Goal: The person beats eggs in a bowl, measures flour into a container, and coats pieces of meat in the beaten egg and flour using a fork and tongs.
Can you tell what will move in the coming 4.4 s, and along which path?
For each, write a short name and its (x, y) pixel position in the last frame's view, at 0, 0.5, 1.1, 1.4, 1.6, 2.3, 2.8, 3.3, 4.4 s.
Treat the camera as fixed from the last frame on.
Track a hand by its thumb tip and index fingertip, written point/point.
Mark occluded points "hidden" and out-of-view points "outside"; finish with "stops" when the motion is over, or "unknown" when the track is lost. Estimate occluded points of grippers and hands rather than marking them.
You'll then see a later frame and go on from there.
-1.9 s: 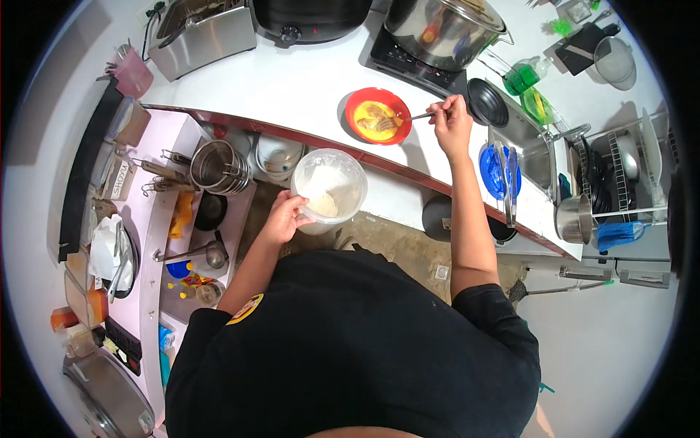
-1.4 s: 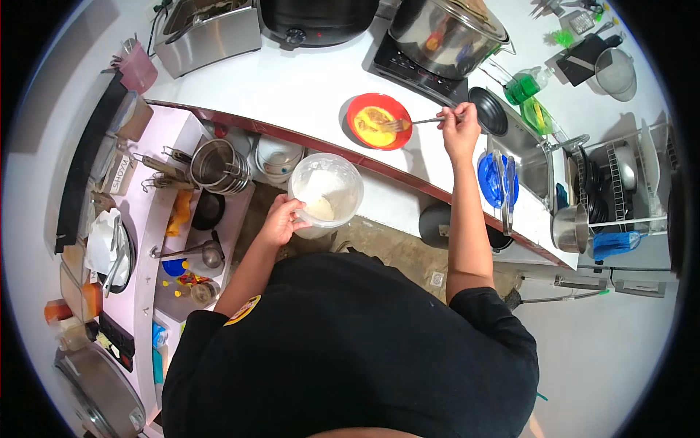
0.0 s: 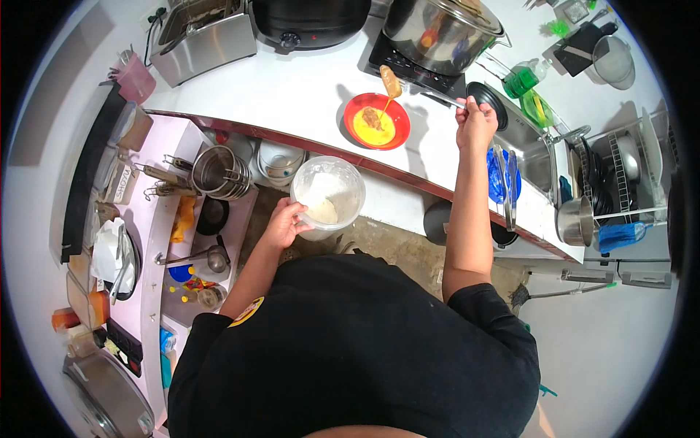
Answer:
translucent plastic flour container: (328, 194) (333, 196) (338, 194) (340, 196) (345, 191) (333, 188) (340, 194) (331, 194) (342, 195)
metal fork: (431, 93) (422, 111) (366, 187) (360, 193) (395, 151) (411, 125) (417, 112) (402, 127) (425, 117)
piece of meat: (390, 81) (378, 107) (324, 217) (325, 206) (327, 200) (317, 206) (324, 210) (315, 212) (324, 211)
piece of meat: (372, 117) (372, 117) (372, 117) (372, 117) (372, 117) (367, 125) (375, 134) (367, 129) (382, 114)
left hand: (307, 207)/(301, 201) (314, 208)/(308, 202) (315, 209)/(311, 201) (318, 210)/(314, 203) (322, 205)/(318, 198) (313, 202)/(308, 194) (318, 205)/(314, 199) (310, 207)/(306, 200) (319, 206)/(315, 199)
right hand: (473, 96)/(484, 103) (458, 106)/(468, 112) (388, 188)/(390, 189) (392, 186)/(396, 190) (435, 150)/(444, 157) (440, 122)/(448, 125) (441, 101)/(446, 99) (429, 114)/(438, 115) (460, 108)/(469, 112)

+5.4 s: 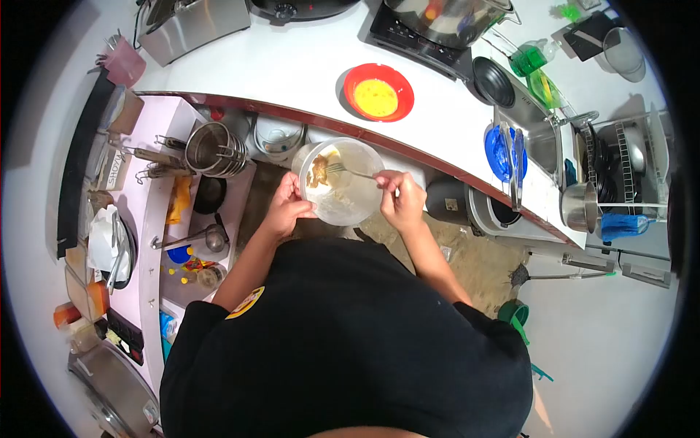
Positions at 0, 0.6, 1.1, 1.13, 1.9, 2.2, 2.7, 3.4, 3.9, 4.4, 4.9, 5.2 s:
translucent plastic flour container: (341, 181) (328, 163) (311, 186) (314, 191) (368, 217) (396, 209) (404, 197) (374, 197) (389, 190) (349, 186) (341, 193) (346, 184)
metal fork: (357, 173) (418, 125) (402, 108) stops
piece of meat: (313, 180) (318, 191) (293, 182) (294, 182) hidden hidden hidden hidden hidden hidden hidden hidden
piece of meat: (320, 169) (332, 180) (312, 171) (315, 174) hidden hidden hidden hidden hidden hidden hidden hidden
left hand: (314, 203)/(307, 185) (302, 186)/(301, 175) (283, 197)/(284, 182) (282, 198)/(284, 183) (337, 206)/(335, 199) (316, 215)/(318, 211) (302, 226)/(307, 224) (285, 222)/(289, 219) (284, 214)/(288, 213) (280, 204)/(286, 207) (285, 196)/(289, 198) (282, 190)/(287, 193)
right hand: (389, 178)/(392, 182) (451, 128)/(458, 134) (379, 168)/(394, 159) (363, 177)/(373, 165) (414, 204)/(409, 199) (435, 210)/(430, 208) (440, 198)/(434, 199) (417, 191)/(411, 195) (429, 190)/(421, 194) (386, 172)/(385, 177) (380, 169)/(379, 177) (384, 165)/(382, 174)

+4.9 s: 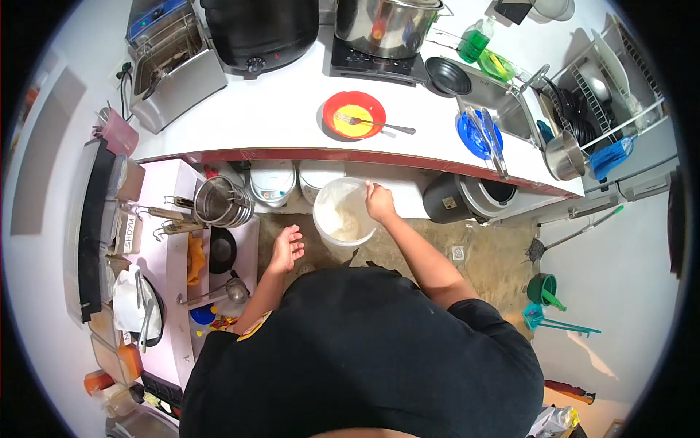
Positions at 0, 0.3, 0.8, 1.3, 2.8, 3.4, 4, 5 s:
translucent plastic flour container: (346, 212) (348, 204) (351, 202) (349, 207) (357, 214) (335, 194) (346, 187) (329, 195)
metal tongs: (488, 141) (488, 141) (488, 141) (488, 141) (340, 212) (367, 191) (410, 135) (387, 125)
left hand: (296, 227)/(300, 229) (293, 222)/(297, 225) (300, 214)/(305, 215) (326, 228)/(320, 209) (351, 244)/(330, 230) (325, 221)/(311, 211) (334, 206)/(318, 202) (321, 218)/(304, 212)
right hand: (374, 181)/(376, 190) (376, 177)/(377, 187) (380, 173)/(381, 181) (387, 180)/(387, 182) (360, 216)/(361, 217) (393, 201)/(401, 195) (442, 153)/(451, 144) (416, 135)/(429, 126)

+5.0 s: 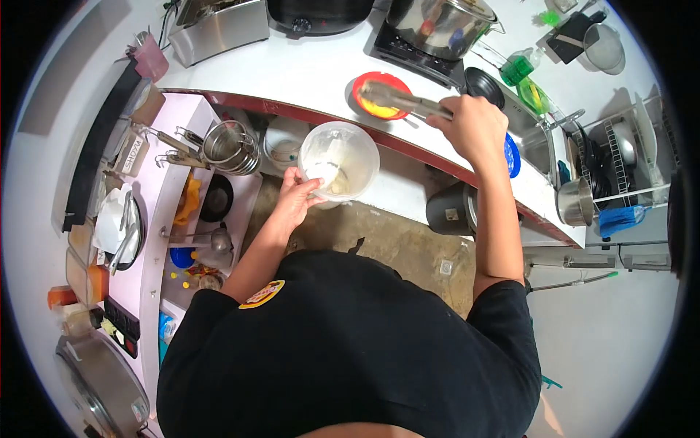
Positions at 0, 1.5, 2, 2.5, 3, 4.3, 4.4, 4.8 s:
translucent plastic flour container: (338, 162) (353, 155) (344, 162) (356, 181) (340, 165) (363, 176) (355, 167) (363, 154)
metal tongs: (413, 104) (430, 117) (410, 135) (348, 173) (361, 159) (356, 175) (371, 170) (422, 130)
left hand: (323, 182)/(308, 172) (337, 176)/(324, 165) (328, 185)/(313, 173) (341, 208)/(323, 187) (328, 190)/(311, 178) (348, 200)/(330, 185) (342, 191)/(325, 179) (349, 170)/(333, 164)
right hand: (439, 121)/(454, 117) (452, 135)/(463, 127) (432, 153)/(441, 139) (369, 174)/(372, 174) (392, 163)/(394, 159) (380, 176)/(381, 180) (393, 177)/(397, 175) (445, 150)/(454, 140)

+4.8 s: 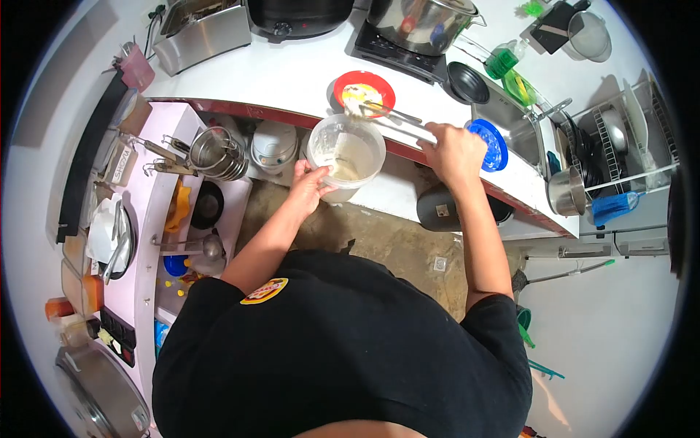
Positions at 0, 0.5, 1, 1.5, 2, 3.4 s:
translucent plastic flour container: (346, 153) (335, 160) (330, 184) (285, 153) (287, 153) (322, 175)
metal fork: (392, 112) (392, 112) (392, 112) (392, 112) (400, 87) (411, 79)
metal tongs: (399, 125) (458, 111) (491, 140) stops
left hand: (332, 169)/(317, 164) (322, 179)/(307, 173) (307, 198)/(299, 191) (257, 174)/(252, 164) (265, 173)/(257, 166) (312, 187)/(297, 185)
right hand: (425, 144)/(434, 134) (476, 142)/(491, 134) (492, 163)/(507, 169) (469, 144)/(484, 144) (429, 91)/(422, 91) (434, 82)/(429, 86)

